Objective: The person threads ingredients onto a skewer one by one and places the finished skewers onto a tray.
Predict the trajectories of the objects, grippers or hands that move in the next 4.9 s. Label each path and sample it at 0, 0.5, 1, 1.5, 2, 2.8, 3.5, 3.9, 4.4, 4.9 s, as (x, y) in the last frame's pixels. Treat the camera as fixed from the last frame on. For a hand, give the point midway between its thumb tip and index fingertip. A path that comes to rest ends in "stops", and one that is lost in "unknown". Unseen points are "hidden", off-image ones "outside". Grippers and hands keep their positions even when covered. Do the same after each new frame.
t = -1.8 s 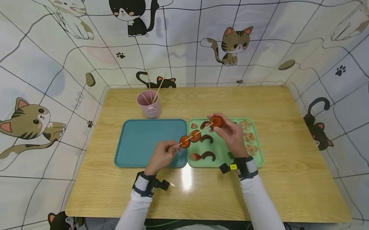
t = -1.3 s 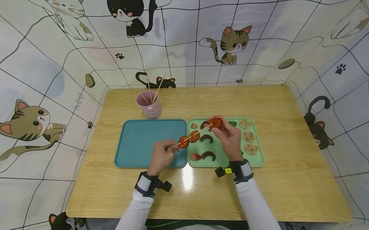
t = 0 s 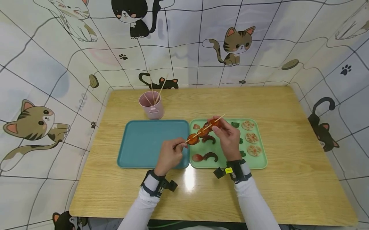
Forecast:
wooden skewer: (199, 132) (198, 133) (194, 131) (175, 133) (139, 144) (129, 149) stops
round orange-brown mushroom: (193, 139) (193, 140) (187, 136) (172, 136) (139, 146) (129, 150) hidden hidden hidden (126, 153)
round orange-brown mushroom: (202, 132) (202, 133) (198, 130) (181, 128) (144, 136) (132, 141) (131, 143) stops
round orange-brown mushroom: (213, 124) (212, 124) (209, 122) (190, 119) (151, 126) (135, 131) stops
left hand: (188, 145) (188, 147) (184, 142) (171, 143) (139, 154) (132, 158) (133, 137) (145, 114) (151, 103) (152, 102)
right hand: (216, 122) (215, 122) (211, 119) (216, 120) (230, 123) (228, 126) (212, 114) (196, 97) (180, 80) (169, 76)

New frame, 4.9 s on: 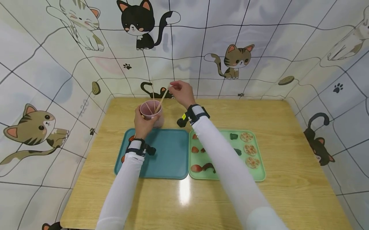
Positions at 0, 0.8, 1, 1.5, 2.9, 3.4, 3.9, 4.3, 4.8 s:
wooden skewer: (160, 102) (157, 107) (157, 106) (167, 101) (187, 134) (175, 138) (176, 140) (180, 143) (189, 146)
dark red curved tentacle piece: (203, 150) (203, 150) (203, 150) (203, 150) (203, 150) (203, 150) (210, 147) (213, 134) (217, 123)
left hand: (153, 110) (153, 111) (153, 111) (150, 110) (178, 143) (169, 148) (170, 151) (174, 154) (179, 158)
right hand: (172, 85) (162, 88) (163, 88) (188, 79) (215, 116) (211, 142) (209, 148) (214, 132) (220, 120)

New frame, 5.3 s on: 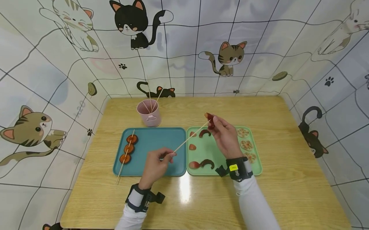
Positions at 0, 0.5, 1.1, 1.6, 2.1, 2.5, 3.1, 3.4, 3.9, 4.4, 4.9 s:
wooden skewer: (183, 143) (183, 143) (183, 145) (189, 140) (190, 138) (188, 137) (180, 134) (179, 133) (181, 135) (182, 137) (186, 139)
dark red curved tentacle piece: (210, 119) (207, 121) (207, 123) (190, 138) (190, 136) (185, 139) (178, 138) (177, 137) (178, 138) (180, 140) (183, 143)
dark red curved tentacle piece: (208, 162) (208, 162) (208, 162) (208, 162) (208, 162) (208, 162) (208, 162) (208, 162) (209, 159) (208, 146) (216, 117)
left hand: (177, 155) (177, 154) (177, 154) (182, 151) (182, 149) (183, 147) (177, 145) (176, 143) (175, 145) (177, 147) (179, 150)
right hand: (215, 117) (211, 121) (210, 126) (195, 138) (193, 138) (188, 141) (205, 140) (211, 158) (210, 161) (211, 148) (220, 118)

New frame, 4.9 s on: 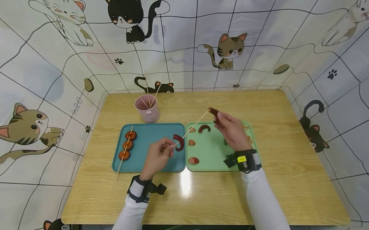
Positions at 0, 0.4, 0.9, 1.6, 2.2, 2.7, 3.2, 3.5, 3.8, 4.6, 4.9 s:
wooden skewer: (184, 136) (187, 135) (186, 135) (184, 137) (186, 136) (189, 130) (188, 130) (188, 130) (185, 129) (179, 134) (179, 135)
dark red curved tentacle piece: (180, 141) (181, 141) (182, 141) (181, 140) (183, 140) (186, 136) (186, 136) (187, 135) (181, 134) (175, 139) (175, 141)
dark red curved tentacle piece: (214, 113) (213, 107) (211, 108) (208, 112) (201, 119) (192, 126) (191, 126) (192, 126) (189, 127) (183, 132) (182, 133)
right hand: (219, 114) (217, 107) (216, 109) (211, 113) (204, 122) (194, 129) (195, 127) (196, 126) (198, 123) (206, 127) (206, 129)

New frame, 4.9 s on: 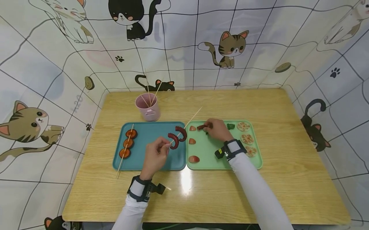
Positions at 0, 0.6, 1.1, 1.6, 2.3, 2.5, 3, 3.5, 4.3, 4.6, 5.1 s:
wooden skewer: (179, 134) (178, 134) (184, 134) (184, 135) (184, 136) (184, 137) (186, 138) (189, 136) (178, 136) (165, 136) (140, 147)
dark red curved tentacle piece: (175, 139) (174, 138) (179, 140) (180, 140) (180, 141) (180, 142) (180, 142) (184, 140) (176, 141) (164, 141) (141, 149)
dark red curved tentacle piece: (183, 132) (182, 131) (187, 133) (188, 132) (188, 133) (189, 135) (189, 136) (193, 133) (184, 133) (171, 133) (145, 141)
dark red curved tentacle piece: (204, 127) (208, 116) (214, 107) (211, 109) (208, 114) (208, 115) (208, 119) (203, 122) (194, 122) (178, 121) (148, 129)
left hand: (172, 145) (172, 144) (175, 146) (176, 146) (176, 146) (177, 147) (177, 148) (181, 146) (173, 146) (162, 147) (141, 155)
right hand: (207, 127) (212, 116) (218, 106) (215, 109) (211, 114) (211, 117) (209, 122) (206, 125) (206, 125) (211, 124) (218, 126)

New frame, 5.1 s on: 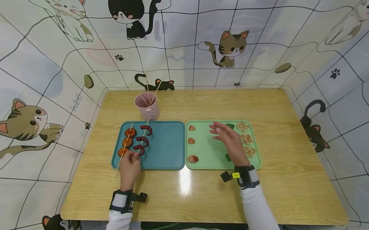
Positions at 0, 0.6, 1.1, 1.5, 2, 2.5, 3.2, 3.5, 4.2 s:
wooden skewer: (153, 97) (153, 97) (153, 97) (153, 97) (153, 97) (153, 97) (154, 95) (153, 96) (163, 90)
dark red curved tentacle piece: (140, 148) (137, 153) (140, 155) stops
dark red curved tentacle piece: (144, 140) (140, 146) stops
dark red curved tentacle piece: (148, 128) (143, 135) stops
left hand: (140, 154) (135, 160) (138, 162) (138, 144) (140, 116) (145, 104) (146, 102) stops
right hand: (218, 126) (218, 127) (220, 127) (216, 123) (196, 105) (174, 88) (162, 83) (160, 84) (179, 74)

